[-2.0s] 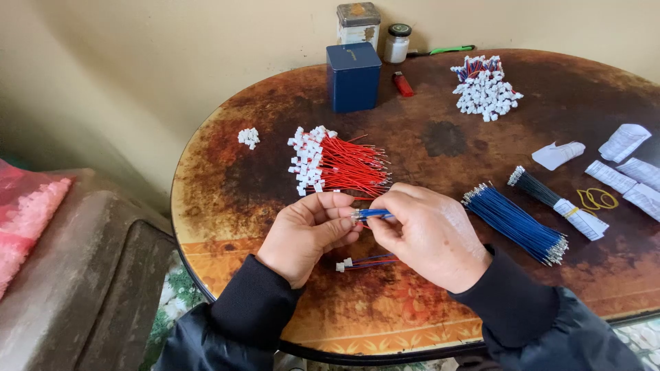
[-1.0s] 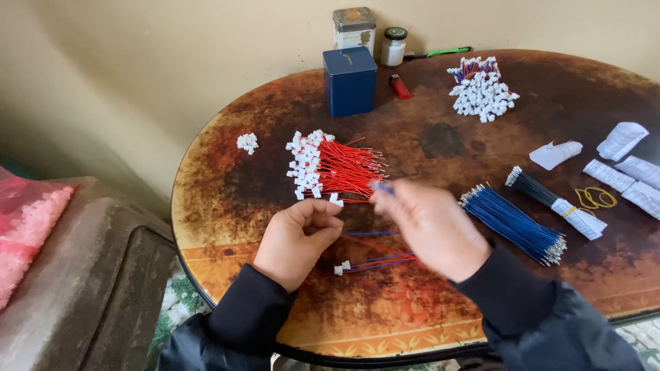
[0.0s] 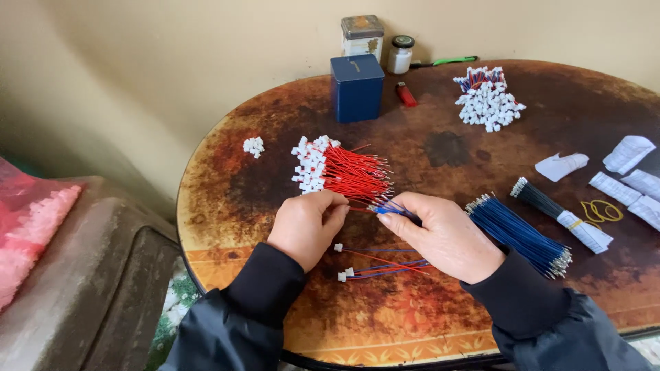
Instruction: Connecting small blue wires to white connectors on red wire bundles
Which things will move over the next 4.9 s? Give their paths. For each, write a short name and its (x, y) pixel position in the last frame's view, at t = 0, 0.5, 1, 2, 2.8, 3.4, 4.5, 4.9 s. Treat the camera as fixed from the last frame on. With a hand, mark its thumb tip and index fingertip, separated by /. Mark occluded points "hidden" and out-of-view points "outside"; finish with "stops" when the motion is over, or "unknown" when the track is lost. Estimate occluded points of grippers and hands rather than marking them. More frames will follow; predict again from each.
small bunch of blue wires: (397, 211) (386, 218) (391, 214) (392, 210) (384, 214) (385, 217) (411, 175) (392, 204)
red wire with white connector: (361, 209) (368, 214) (365, 215) (364, 216) (362, 222) (363, 223) (383, 260) (383, 260)
left hand: (344, 211)/(347, 205) (359, 219)/(360, 219) (355, 216)/(360, 218) (346, 215)/(355, 210) (347, 211)/(357, 217) (349, 213)/(357, 218) (334, 216)/(336, 205) (338, 215)/(338, 212)
right hand: (385, 217)/(386, 223) (374, 224)/(375, 231) (373, 215)/(377, 228) (376, 222)/(376, 216) (375, 220)/(374, 220) (375, 222)/(377, 222) (406, 182)/(402, 190) (386, 210)/(385, 212)

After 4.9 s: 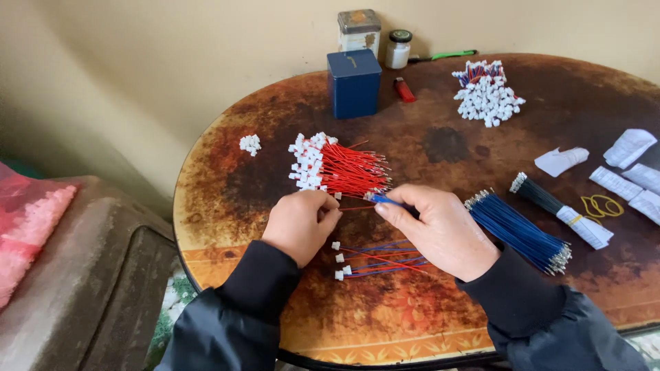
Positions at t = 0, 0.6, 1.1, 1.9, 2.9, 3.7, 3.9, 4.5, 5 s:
small bunch of blue wires: (388, 201) (378, 218) (385, 214) (381, 219) (399, 175) (380, 212) (378, 217) (387, 208) (380, 207)
red wire with white connector: (360, 208) (352, 222) (354, 224) (357, 225) (373, 241) stops
red wire with white connector: hidden hidden hidden hidden (367, 201) (391, 194) (395, 197) (384, 204) (364, 220)
left hand: (334, 213)/(335, 210) (351, 222)/(353, 222) (339, 217)/(351, 214) (347, 223)/(354, 218) (337, 202)/(337, 188) (355, 223)/(354, 212) (357, 219)/(356, 215) (352, 217)/(355, 213) (354, 228)/(349, 204)
right hand: (382, 207)/(381, 209) (367, 225)/(364, 223) (367, 220)/(366, 219) (365, 223)/(365, 227) (398, 185)/(396, 194) (372, 217)/(371, 225) (368, 224)/(369, 231) (368, 222)/(368, 214) (375, 212)/(375, 207)

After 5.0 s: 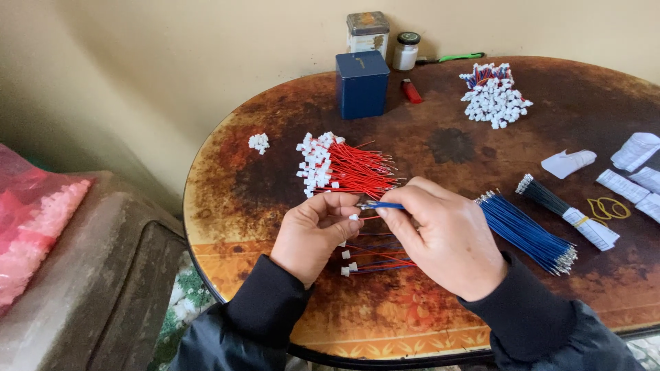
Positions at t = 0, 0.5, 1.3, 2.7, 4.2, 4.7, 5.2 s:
red wire with white connector: (372, 217) (369, 221) (371, 223) (378, 235) stops
red wire with white connector: hidden hidden hidden hidden (355, 192) (349, 194) (364, 219)
left hand: (361, 226)/(356, 203) (357, 227)/(356, 205) (359, 228)/(357, 207) (356, 235)/(360, 218) (328, 203)/(331, 194) (322, 190)/(322, 188) (346, 210)/(355, 209)
right hand: (384, 209)/(383, 205) (381, 220)/(383, 219) (381, 219)/(384, 224) (386, 205)/(382, 212) (377, 217)/(375, 220) (379, 217)/(374, 217) (381, 213)/(378, 210)

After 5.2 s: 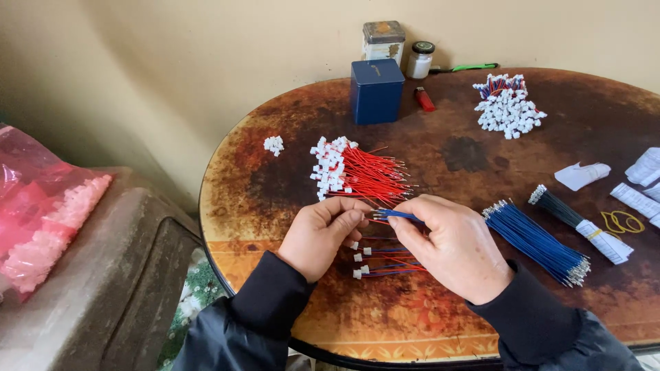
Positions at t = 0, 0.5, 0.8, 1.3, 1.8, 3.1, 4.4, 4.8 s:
small bunch of blue wires: (399, 214) (398, 217) (399, 216) (394, 222) (427, 180) (404, 196) (405, 215) (411, 210)
red wire with white connector: (378, 222) (382, 225) (384, 226) (378, 225) (394, 236) stops
red wire with white connector: hidden hidden hidden hidden hidden (364, 196) (382, 218) (382, 220)
left hand: (359, 213)/(368, 212) (363, 215)/(372, 214) (366, 216)/(373, 214) (370, 219)/(374, 217) (346, 223)/(352, 218) (338, 192)/(337, 179) (372, 216)/(374, 215) (367, 213)/(372, 210)
right hand: (395, 217)/(392, 214) (391, 219)/(389, 215) (389, 218)/(390, 216) (384, 221)/(383, 224) (421, 187)/(411, 199) (408, 200)/(403, 212) (391, 223)/(389, 223) (398, 218)/(393, 216)

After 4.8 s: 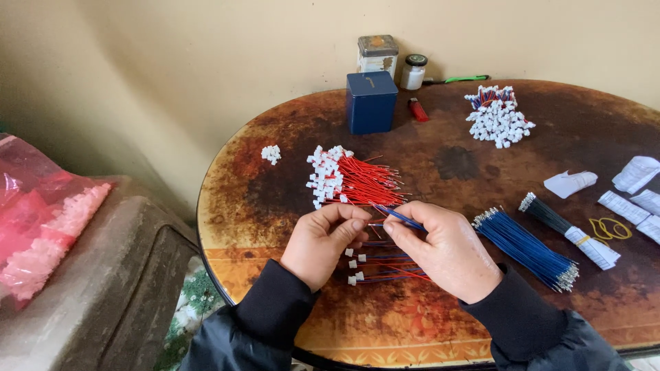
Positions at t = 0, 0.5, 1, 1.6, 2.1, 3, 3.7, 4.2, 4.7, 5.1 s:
small bunch of blue wires: (403, 217) (398, 219) (396, 220) (396, 223) (389, 225) (396, 211) (412, 193) (416, 190) (404, 194) (401, 198)
red wire with white connector: (375, 228) (375, 226) (378, 227) (376, 230) (372, 230) (394, 235) (400, 237) (390, 238) (384, 245) (384, 245)
left hand: (361, 221)/(366, 218) (362, 225)/(367, 217) (363, 230)/(365, 220) (363, 231)/(363, 222) (366, 229)/(367, 217) (333, 189)/(333, 177) (385, 241)/(385, 234) (361, 250)/(362, 243) (339, 210)/(339, 195) (334, 196)/(332, 186)
right hand: (390, 226)/(386, 224) (390, 222)/(385, 221) (394, 224)/(395, 222) (388, 228)/(390, 225) (381, 226)/(379, 225) (391, 217)/(388, 219) (408, 200)/(399, 213) (413, 198)/(401, 206) (409, 199)/(402, 211) (407, 201)/(401, 217)

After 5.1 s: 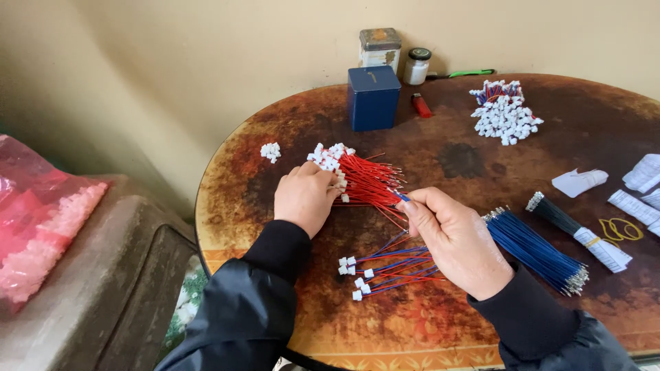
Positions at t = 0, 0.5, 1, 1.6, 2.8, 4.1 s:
small bunch of blue wires: (403, 197) (395, 203) (395, 207) (390, 210) (413, 217) (408, 223)
red wire with white connector: hidden (370, 188) (370, 188) (343, 180) (383, 229) (382, 230)
left hand: (335, 194)/(332, 184) (340, 190)/(339, 187) (337, 191)/(334, 185) (295, 173)/(305, 164) (366, 217)/(373, 216) (366, 220)/(373, 215)
right hand: (410, 201)/(403, 217) (401, 208)/(395, 220) (400, 208)/(396, 217) (397, 214)/(390, 220) (396, 218)/(392, 218) (396, 226)/(395, 227)

